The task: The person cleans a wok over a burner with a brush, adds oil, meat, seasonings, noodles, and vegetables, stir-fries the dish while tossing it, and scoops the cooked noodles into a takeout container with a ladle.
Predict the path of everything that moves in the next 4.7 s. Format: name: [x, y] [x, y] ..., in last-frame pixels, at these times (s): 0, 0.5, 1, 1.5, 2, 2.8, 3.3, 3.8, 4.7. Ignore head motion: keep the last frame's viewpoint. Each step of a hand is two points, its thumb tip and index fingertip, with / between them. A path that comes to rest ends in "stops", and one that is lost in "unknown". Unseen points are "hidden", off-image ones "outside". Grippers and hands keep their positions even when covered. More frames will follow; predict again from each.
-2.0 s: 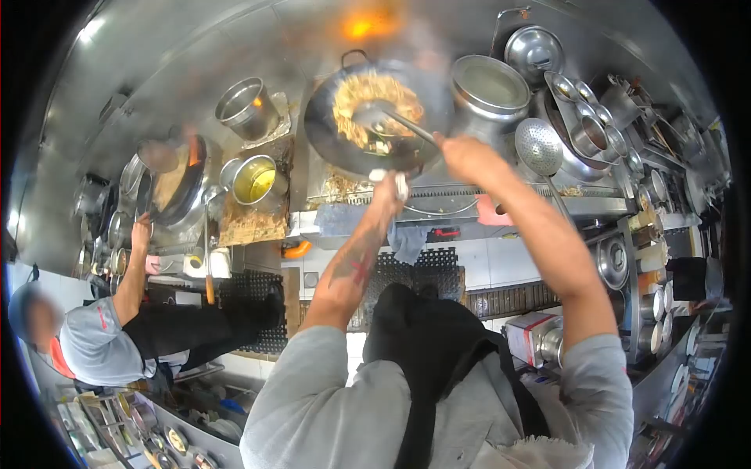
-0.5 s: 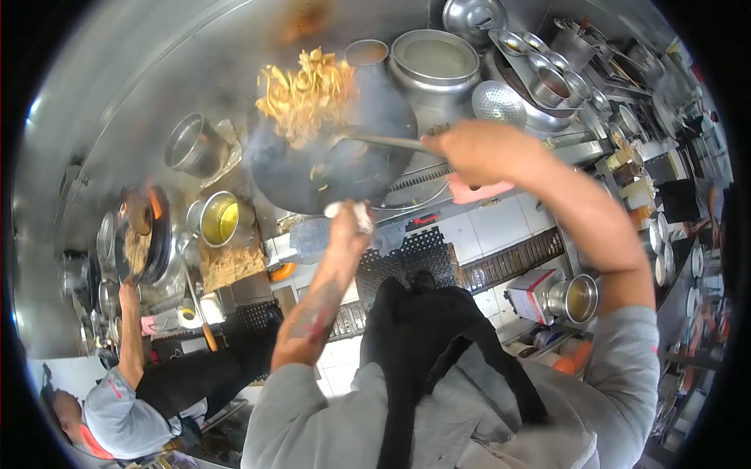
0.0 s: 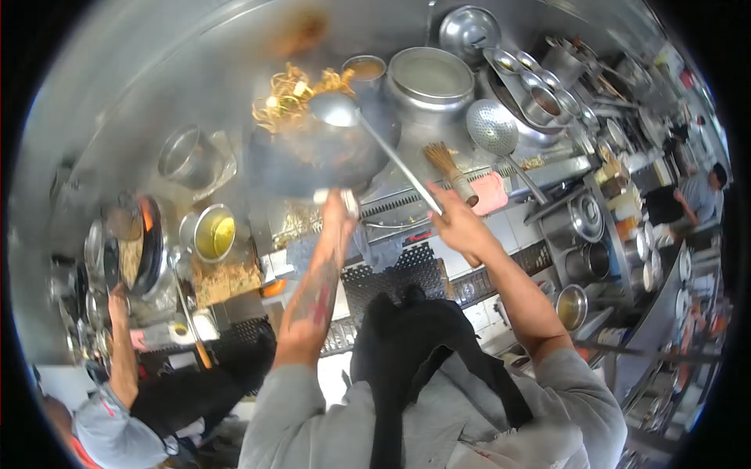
large black wok: [325, 138] [315, 127] [326, 131] [324, 141] [323, 143] [315, 154] [321, 162] [326, 160] [324, 148]
metal ladle with wooden handle: [394, 158] [366, 119] [369, 117] [369, 152] [364, 144] [405, 162] [386, 170] [406, 177] [407, 189]
small folded white cloth: [339, 199] [343, 230] [333, 178] [349, 205] [349, 209] [330, 206] [327, 203] [336, 189] [350, 229]
stir-fried noodles: [299, 97] [307, 134] [338, 145] [320, 125] [316, 120] [311, 144] [320, 123] [327, 165] [328, 165]
left hand: [336, 183]/[344, 184] [343, 220]/[352, 220] [330, 163]/[340, 165] [352, 196]/[361, 196] [349, 201]/[357, 201] [321, 179]/[329, 179] [319, 194]/[331, 195] [331, 185]/[344, 188] [349, 214]/[356, 212]
right hand: [435, 215]/[432, 182] [385, 139]/[383, 133] [428, 135]/[399, 118] [419, 178]/[404, 165] [409, 177]/[396, 154] [472, 185]/[447, 161] [424, 178]/[422, 171] [413, 206]/[415, 210] [431, 193]/[415, 196]

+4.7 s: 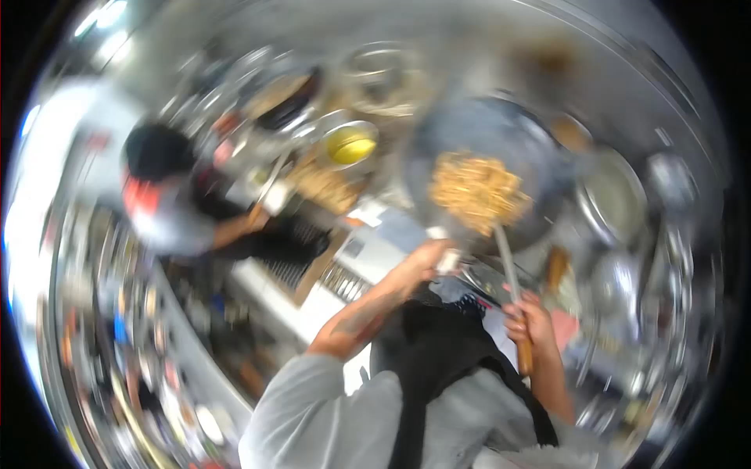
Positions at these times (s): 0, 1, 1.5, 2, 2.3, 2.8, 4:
large black wok: [487, 176] [315, 459] outside outside outside outside outside
metal ladle with wooden handle: [510, 276] [338, 446] outside outside outside outside [237, 452]
small folded white cloth: [445, 252] outside outside outside outside outside outside
white round takeout container: hidden hidden [213, 439] [224, 438] [227, 433] stops
stir-fried noodles: [478, 192] [307, 455] outside outside outside outside outside
left hand: [455, 241]/[462, 244] [354, 466]/[352, 463] outside outside outside outside outside
right hand: [521, 300]/[510, 287] [363, 443]/[354, 441] [242, 437]/[231, 433] [228, 449]/[222, 443] outside outside [229, 440]/[231, 440]

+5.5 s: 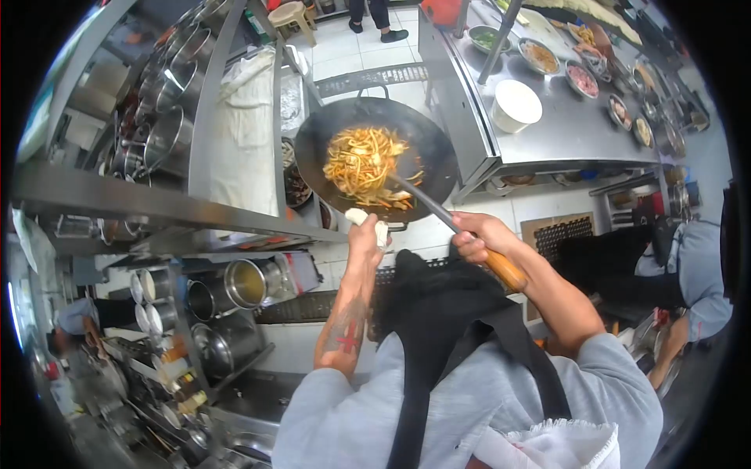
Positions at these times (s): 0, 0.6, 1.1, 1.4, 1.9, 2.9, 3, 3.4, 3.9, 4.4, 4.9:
large black wok: [375, 161] [400, 158] [464, 137] [481, 91] [483, 81] [451, 67] [436, 75] [384, 112] [371, 127] [367, 145] [379, 182]
metal ladle with wooden handle: [431, 204] [469, 211] [562, 184] [614, 158] [579, 158] [583, 130] [536, 146] [432, 125] [454, 153] [423, 200] [419, 214]
small folded white cloth: [370, 224] [377, 237] [435, 226] [461, 182] [461, 167] [415, 138] [407, 154] [365, 185] [354, 198] [359, 203] [350, 248]
stir-fried noodles: [366, 164] [403, 154] [465, 131] [492, 87] [485, 81] [458, 73] [452, 80] [385, 122] [378, 147] [356, 157] [367, 166]
left hand: [374, 215]/[378, 219] [382, 224]/[388, 224] [438, 211]/[443, 210] [463, 170]/[469, 173] [465, 150]/[466, 152] [419, 122]/[429, 126] [408, 134]/[420, 139] [372, 177]/[378, 179] [361, 192]/[364, 192] [374, 204]/[369, 199] [355, 239]/[362, 241]
right hand: [460, 218]/[452, 220] [490, 246]/[479, 230] [580, 205]/[569, 197] [632, 196]/[615, 177] [586, 203]/[589, 178] [600, 198]/[604, 172] [555, 203]/[555, 176] [465, 163]/[464, 144] [492, 179]/[487, 158] [440, 202]/[446, 215] [447, 239]/[434, 228]

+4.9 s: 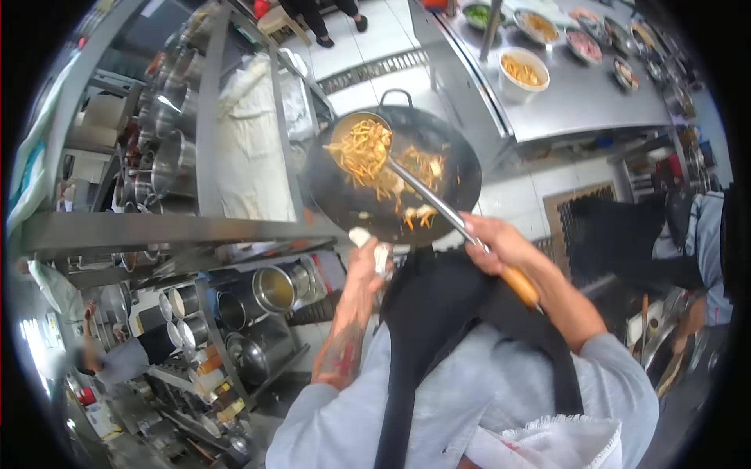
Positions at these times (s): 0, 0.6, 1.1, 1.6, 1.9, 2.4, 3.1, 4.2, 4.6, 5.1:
large black wok: [393, 176] [416, 103] [443, 43] [472, 47] [440, 51] [379, 101] [349, 103] [405, 185] [407, 192] [407, 215]
metal ladle with wooden handle: [437, 205] [544, 152] [591, 122] [591, 117] [551, 97] [438, 139] [453, 85] [450, 228] [506, 212] [477, 255]
small folded white cloth: [372, 246] [386, 189] [399, 124] [430, 115] [413, 130] [377, 183] [347, 184] [378, 251] [391, 268] [374, 285]
stir-fried noodles: [378, 162] [444, 87] [453, 44] [482, 54] [461, 51] [407, 110] [388, 125] [383, 189] [453, 181] [404, 220]
left hand: [375, 237]/[383, 238] [392, 179]/[397, 177] [408, 112]/[411, 110] [433, 94]/[440, 101] [412, 113]/[425, 117] [380, 174]/[384, 171] [355, 176]/[356, 174] [385, 244]/[385, 245] [402, 262]/[401, 259] [379, 276]/[382, 278]
right hand: [469, 228]/[454, 217] [581, 177]/[567, 174] [598, 167]/[603, 143] [597, 169]/[605, 144] [574, 175]/[579, 142] [488, 183]/[480, 157] [508, 134]/[495, 103] [484, 233]/[476, 237] [520, 232]/[511, 223] [506, 259]/[508, 265]

